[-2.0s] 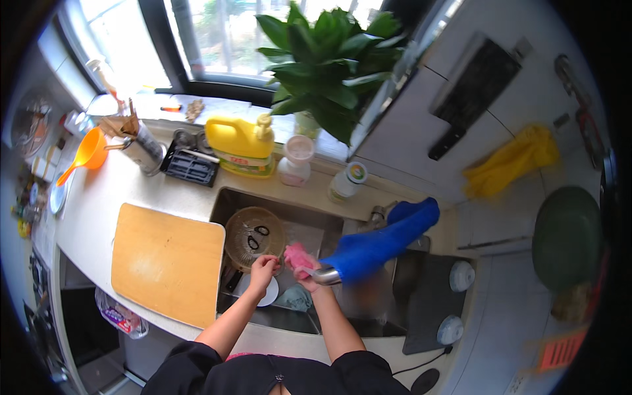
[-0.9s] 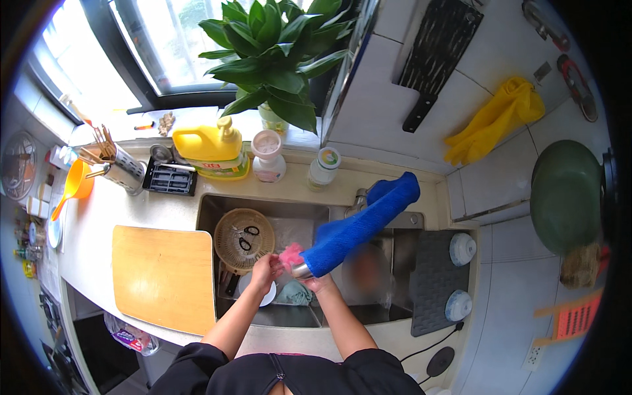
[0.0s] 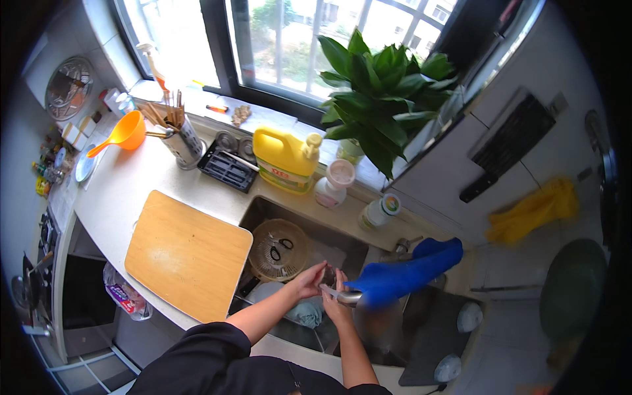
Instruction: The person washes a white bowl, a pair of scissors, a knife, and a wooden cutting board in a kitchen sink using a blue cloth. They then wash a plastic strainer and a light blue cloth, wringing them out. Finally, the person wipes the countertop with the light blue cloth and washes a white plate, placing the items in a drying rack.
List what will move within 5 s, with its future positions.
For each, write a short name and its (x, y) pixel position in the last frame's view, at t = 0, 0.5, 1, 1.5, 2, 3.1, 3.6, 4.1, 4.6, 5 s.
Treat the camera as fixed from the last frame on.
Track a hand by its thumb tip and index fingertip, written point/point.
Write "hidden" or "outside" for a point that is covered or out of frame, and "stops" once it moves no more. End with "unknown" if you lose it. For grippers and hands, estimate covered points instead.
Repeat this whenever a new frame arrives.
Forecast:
pink sponge: (315, 279) (318, 278) (321, 277) hidden hidden (301, 300) (243, 184) (240, 173) stops
white bowl with blue pattern: (269, 296) (269, 296) (269, 296) (269, 296) (269, 296) (269, 296) (269, 296) (269, 296) (274, 296) (303, 296)
left hand: (323, 260)/(330, 268) (318, 262)/(324, 272) (318, 264)/(322, 275) (321, 267)/(328, 275) (309, 267)/(313, 272) (295, 296)/(299, 284) (291, 304)/(296, 300) (271, 297)/(273, 292) (268, 306)/(266, 300) (296, 300)/(299, 289)
right hand: (324, 286)/(336, 270) (338, 309)/(338, 303) (328, 308)/(329, 303) (348, 306)/(348, 302) (412, 244)/(409, 241) (312, 308)/(308, 301) (258, 185)/(262, 185) (303, 263)/(304, 265) (290, 302)/(293, 299) (365, 294)/(362, 293)

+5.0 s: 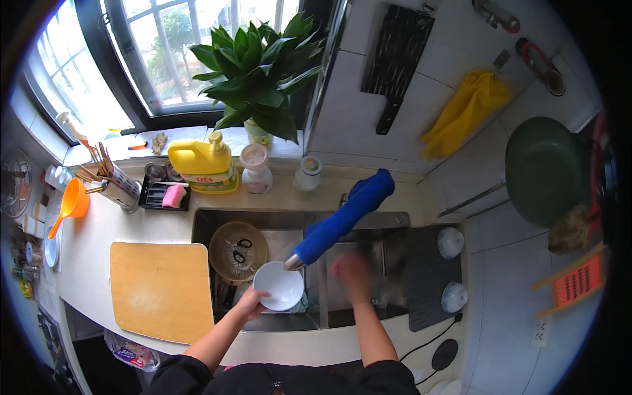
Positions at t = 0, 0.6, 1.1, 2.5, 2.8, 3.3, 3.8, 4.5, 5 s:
white bowl with blue pattern: (278, 285) (291, 259) (294, 262) (294, 266) (291, 264) (285, 263) (279, 261) (285, 276) (437, 268)
left hand: (272, 291)/(273, 280) (272, 249)/(287, 251) (273, 252)/(290, 253) (286, 277)/(288, 266) (290, 275)/(277, 256) (279, 243)/(287, 249) (279, 264)/(282, 262) (270, 272)/(275, 267) (277, 266)/(276, 265)
right hand: (334, 261)/(331, 262) (363, 198)/(361, 194) (330, 238)/(327, 223) (280, 260)/(283, 259) (286, 260)/(286, 259) (300, 265)/(297, 260) (292, 249)/(286, 249) (283, 289)/(288, 266) (420, 282)/(440, 262)

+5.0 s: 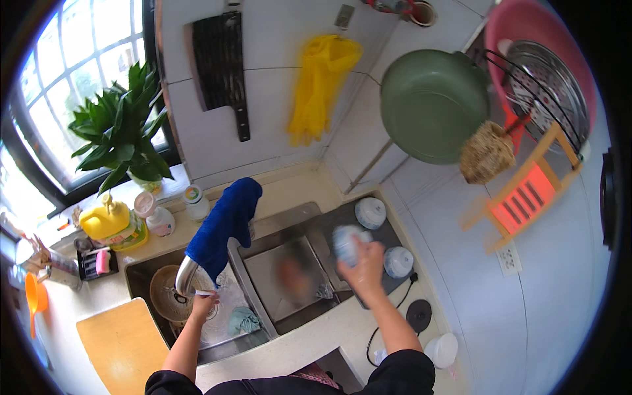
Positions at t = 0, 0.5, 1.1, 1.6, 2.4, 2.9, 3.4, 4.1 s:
white bowl with blue pattern: (350, 245) (372, 213) stops
black-handled scissors: (170, 290) (170, 290) (199, 291) (200, 296) (196, 300) (188, 302) (185, 293) (207, 315)
steel cleaver with black handle: (170, 329) (170, 329) (170, 329) (170, 329) (170, 329) (170, 329) (170, 329) (202, 328)
beige plastic strainer: (174, 292) (174, 292) (203, 294) stops
left hand: (215, 296)/(214, 295) (186, 305)/(184, 302) (220, 306)/(210, 303) (218, 307)/(222, 302) (217, 297)/(223, 298) (212, 297)/(222, 297) (216, 304)/(219, 297) (210, 332)/(206, 330)
right hand: (343, 264)/(354, 238) (380, 223)/(386, 202) (267, 315)/(265, 307) (233, 295)/(230, 290) (223, 296)/(224, 293) (218, 298)/(220, 296) (217, 290)/(215, 293) (235, 308)/(238, 308)

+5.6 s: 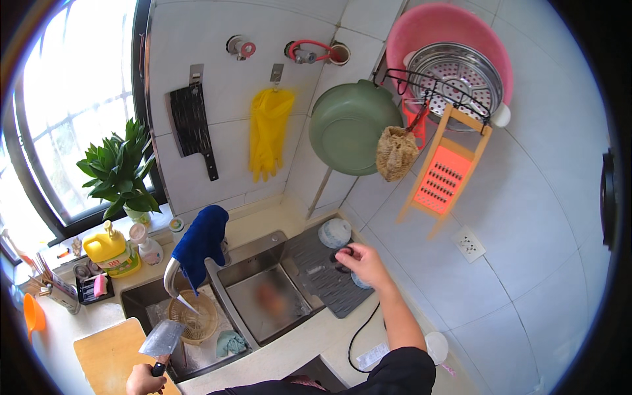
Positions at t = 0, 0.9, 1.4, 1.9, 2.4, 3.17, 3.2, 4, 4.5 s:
black-handled scissors: (339, 261) (346, 232) (302, 228) (229, 155) (206, 106) (186, 111) stops
steel cleaver with black handle: (162, 344) (189, 326) (191, 328) (192, 303) (198, 306) (192, 311) (193, 312) (180, 308) (181, 303)
left hand: (163, 380)/(161, 381) (198, 354)/(195, 355) (191, 333)/(198, 340) (189, 301)/(196, 298) (195, 305)/(201, 303) (195, 303)/(201, 300) (195, 305)/(201, 303) (205, 330)/(202, 323) (208, 301)/(189, 286)
right hand: (337, 255)/(339, 256) (355, 213)/(352, 203) (307, 214)/(306, 203) (231, 140)/(233, 135) (209, 87)/(210, 86) (206, 141)/(210, 139) (201, 189)/(203, 191) (212, 319)/(211, 323) (216, 326)/(219, 327)

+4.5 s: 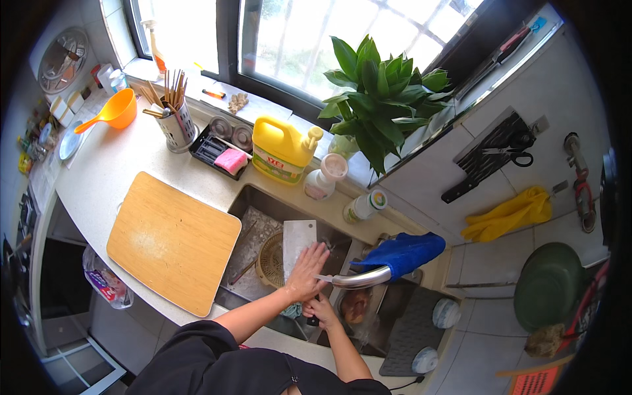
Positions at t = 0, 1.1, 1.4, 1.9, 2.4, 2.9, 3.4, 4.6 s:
steel cleaver with black handle: (300, 252) (281, 263) (294, 267) (311, 293) (411, 327) stops
wooden cutting board: (174, 242) (174, 242) (174, 242) (174, 242) (174, 242) (174, 242) (174, 242) (280, 303)
left hand: (328, 279)/(327, 252) (304, 301)/(310, 279) (297, 276)/(297, 252) (266, 238)/(267, 232) (286, 269)/(290, 266) (258, 296)/(262, 294) (134, 261)/(137, 259) (214, 272)/(217, 278)
right hand: (305, 296)/(306, 298) (302, 306)/(305, 294) (308, 310)/(312, 296) (323, 332)/(324, 323) (396, 349)/(404, 347) (353, 310)/(352, 308) (264, 271)/(265, 271) (350, 334)/(340, 337)

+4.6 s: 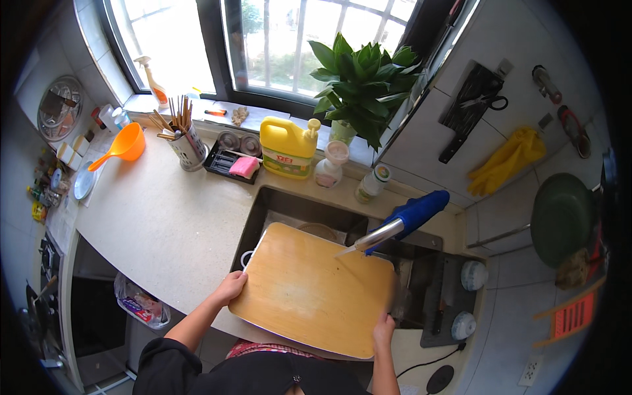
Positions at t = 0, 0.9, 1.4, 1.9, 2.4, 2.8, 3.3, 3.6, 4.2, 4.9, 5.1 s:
wooden cutting board: (312, 289) (342, 275) (330, 253) (326, 248) (316, 236) (296, 228) (268, 245) (277, 248) (274, 247) (264, 263) (260, 261)
left hand: (245, 273)/(249, 280) (287, 246)/(284, 251) (272, 232)/(270, 235) (261, 228)/(265, 233) (254, 220)/(259, 223) (229, 228)/(231, 227) (220, 284)/(232, 264) (223, 283)/(234, 264) (218, 294)/(227, 273) (215, 309)/(217, 277) (212, 311)/(212, 279)
right hand: (384, 309)/(376, 315) (393, 315)/(387, 316) (382, 294)/(378, 296) (380, 291)/(375, 292) (379, 284)/(374, 284) (364, 267)/(360, 265) (310, 251)/(318, 243) (313, 251)/(320, 238) (375, 256)/(380, 254) (406, 211)/(407, 205) (406, 208)/(406, 203)

